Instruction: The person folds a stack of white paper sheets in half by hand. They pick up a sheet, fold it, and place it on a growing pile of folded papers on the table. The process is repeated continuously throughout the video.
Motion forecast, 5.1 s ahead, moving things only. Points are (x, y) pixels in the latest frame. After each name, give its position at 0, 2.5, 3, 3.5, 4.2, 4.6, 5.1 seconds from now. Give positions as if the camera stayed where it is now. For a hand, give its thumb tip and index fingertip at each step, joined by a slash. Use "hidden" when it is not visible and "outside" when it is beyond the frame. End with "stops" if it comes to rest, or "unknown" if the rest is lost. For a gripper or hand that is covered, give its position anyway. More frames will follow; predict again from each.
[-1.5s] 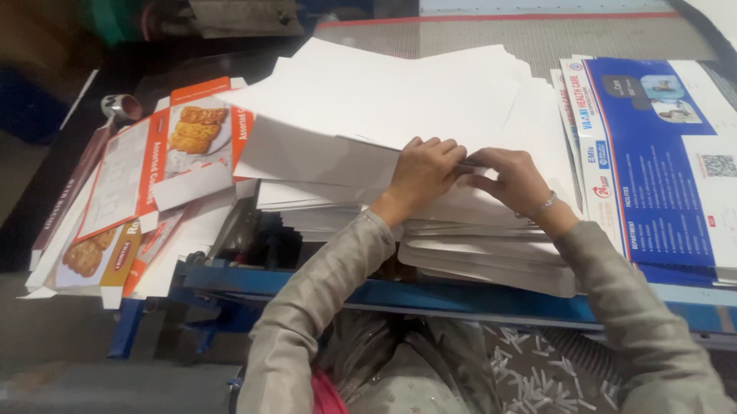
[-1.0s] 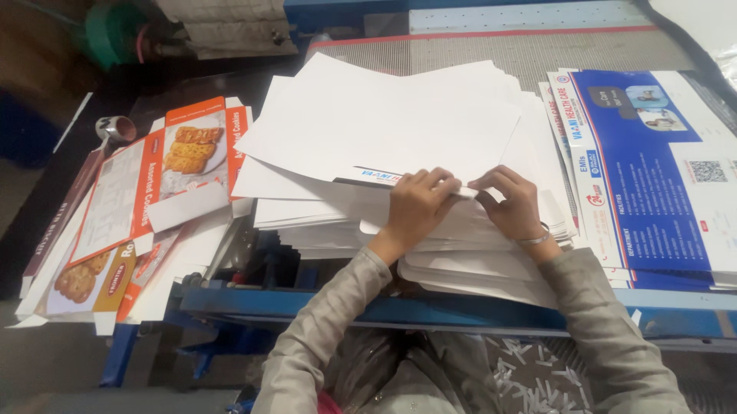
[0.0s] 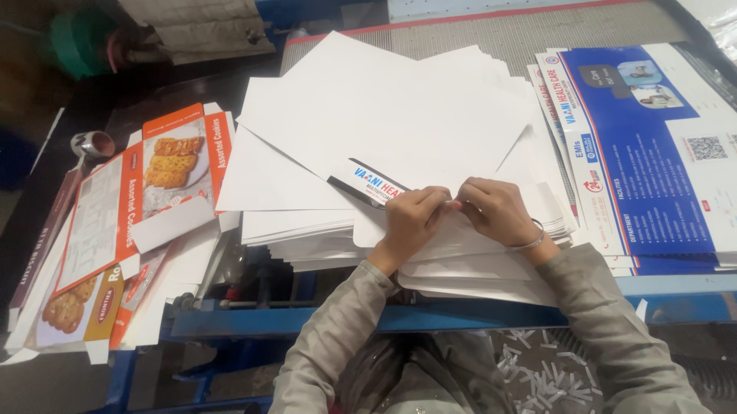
white and blue printed folder sheet: (389, 124) (645, 152) stops
white and blue printed folder sheet: hidden (362, 140) (365, 142) (353, 132) (349, 127) stops
left hand: (460, 203)/(444, 201) (435, 233)/(415, 169) (462, 257)/(437, 198) (450, 197)/(447, 193) stops

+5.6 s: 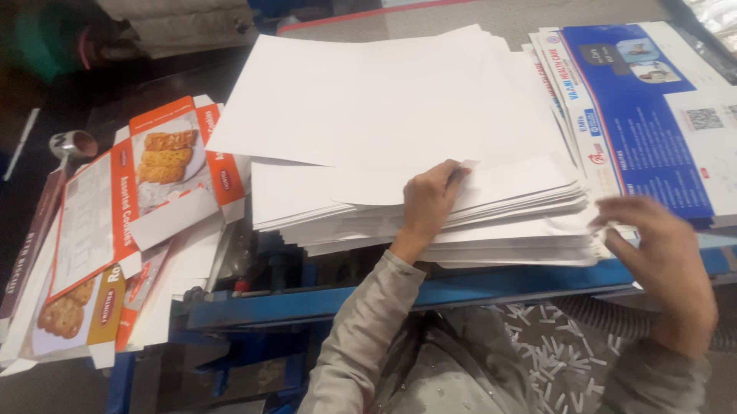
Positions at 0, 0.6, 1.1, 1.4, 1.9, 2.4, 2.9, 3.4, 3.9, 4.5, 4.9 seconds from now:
white and blue printed folder sheet: (355, 106) (370, 115) (371, 95) (364, 94) (354, 109) (358, 113) (359, 112) (358, 109) (357, 114) (369, 111) (373, 121)
left hand: (467, 169)/(460, 171) (473, 162)/(457, 169) (411, 145)/(383, 125) (406, 141)/(392, 117) (397, 161)/(396, 139) (395, 157)/(396, 136) (407, 157)/(405, 136) (446, 162)/(447, 131) (441, 167)/(441, 150) (410, 169)/(385, 139) (456, 163)/(444, 156)
right hand: (598, 219)/(594, 206) (477, 166)/(478, 160) (499, 143)/(503, 143) (488, 143)/(492, 130) (410, 149)/(411, 108) (474, 119)/(481, 115) (492, 146)/(500, 150) (434, 146)/(433, 126) (422, 142)/(419, 108) (468, 159)/(478, 152) (464, 165)/(466, 160)

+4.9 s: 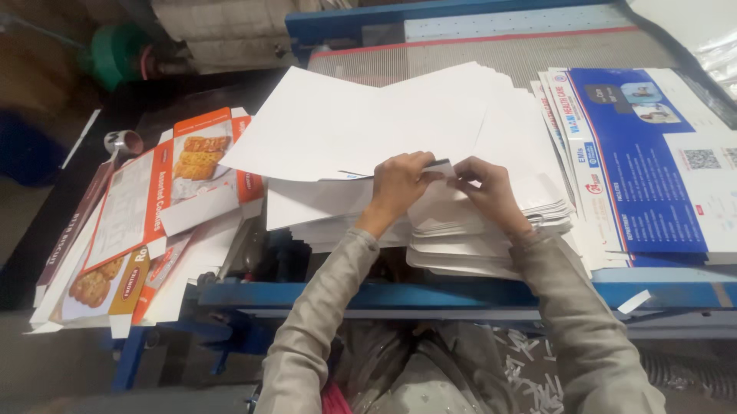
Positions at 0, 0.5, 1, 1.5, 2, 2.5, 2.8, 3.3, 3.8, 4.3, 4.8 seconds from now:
white and blue printed folder sheet: (368, 129) (360, 132) (369, 126) (658, 98) (663, 165) (639, 156) stops
white and blue printed folder sheet: hidden hidden hidden (392, 142) (392, 142) (392, 142) (392, 142) (344, 131) (341, 121) (347, 114) (349, 110)
left hand: (444, 173)/(433, 166) (442, 180)/(429, 186) (428, 169)/(420, 185) (407, 189)/(376, 156) (435, 219)/(410, 173) (475, 250)/(446, 191) (453, 245)/(427, 195) (436, 190)/(432, 188) (448, 194)/(445, 193) stops
right hand: (452, 176)/(455, 172) (440, 188)/(447, 186) (431, 196)/(442, 194) outside outside (529, 218)/(537, 174) (530, 221)/(524, 204) (458, 183)/(453, 175) (452, 192)/(451, 182) (445, 196)/(447, 187) (452, 188)/(451, 178)

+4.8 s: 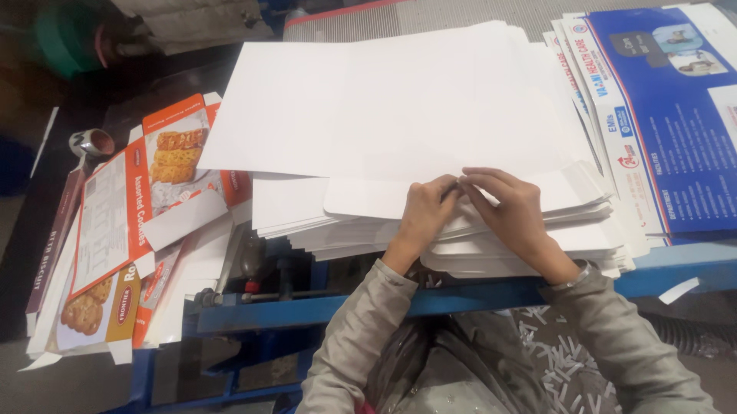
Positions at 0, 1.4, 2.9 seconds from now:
white and blue printed folder sheet: (346, 113) (363, 131) (358, 112)
left hand: (459, 188)/(461, 184) (476, 176)/(462, 167) (437, 175)/(435, 141)
right hand: (469, 186)/(467, 174) (487, 170)/(489, 160) (413, 187)/(403, 146)

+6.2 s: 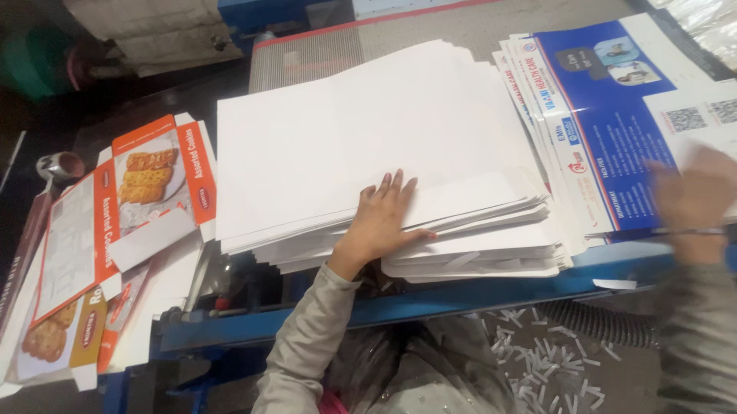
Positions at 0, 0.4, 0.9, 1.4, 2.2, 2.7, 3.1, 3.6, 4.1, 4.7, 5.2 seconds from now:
white and blue printed folder sheet: (351, 147) (351, 147) (303, 132) (287, 132) (283, 133) (278, 137) (281, 136) (291, 128) (291, 128) (288, 120) (291, 125)
left hand: (435, 234)/(408, 175) (418, 244)/(391, 193) (412, 180)/(407, 172) (404, 173)/(406, 164) (405, 170)/(409, 161) (405, 171)/(411, 160) (406, 173)/(411, 160) (402, 174)/(409, 163) (404, 174)/(410, 165) (398, 157)/(397, 152) (406, 163)/(405, 159)
right hand: (659, 151)/(706, 132) (511, 220)/(502, 189) (409, 164)/(410, 160) (414, 166)/(415, 159) (412, 160)/(410, 157) (416, 163)/(414, 159) (414, 161)/(412, 157) (415, 164)/(410, 158) (412, 166)/(415, 159) (557, 230)/(549, 220) (422, 165)/(423, 156)

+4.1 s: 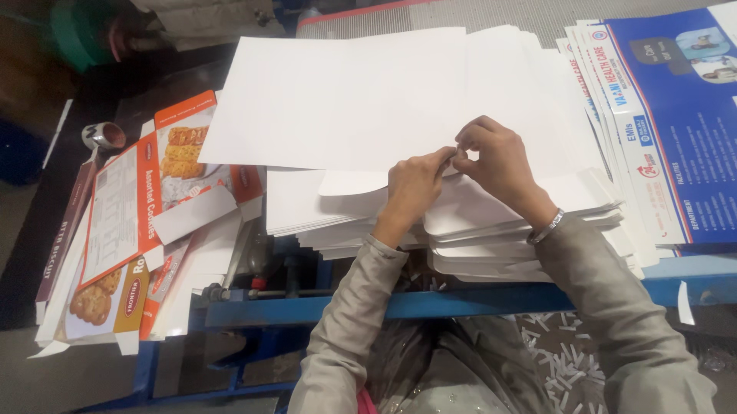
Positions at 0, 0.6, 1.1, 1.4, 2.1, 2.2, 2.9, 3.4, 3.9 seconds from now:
white and blue printed folder sheet: (340, 103) (339, 94) (343, 99) (356, 107) (371, 104) (370, 104) (374, 106) (373, 113) (386, 107)
left hand: (449, 162)/(455, 153) (447, 143)/(446, 137) (457, 150)/(456, 145) (438, 161)/(417, 134) (426, 150)/(419, 124) (427, 151)/(419, 127) (431, 151)/(423, 125) (452, 156)/(449, 141) (473, 201)/(454, 157)
right hand: (459, 154)/(463, 147) (615, 234)/(605, 223) (471, 153)/(474, 144) (490, 156)/(492, 152) (524, 158)/(527, 157) (510, 149)/(508, 120) (444, 134)/(447, 92) (443, 127)/(448, 96) (479, 180)/(492, 175)

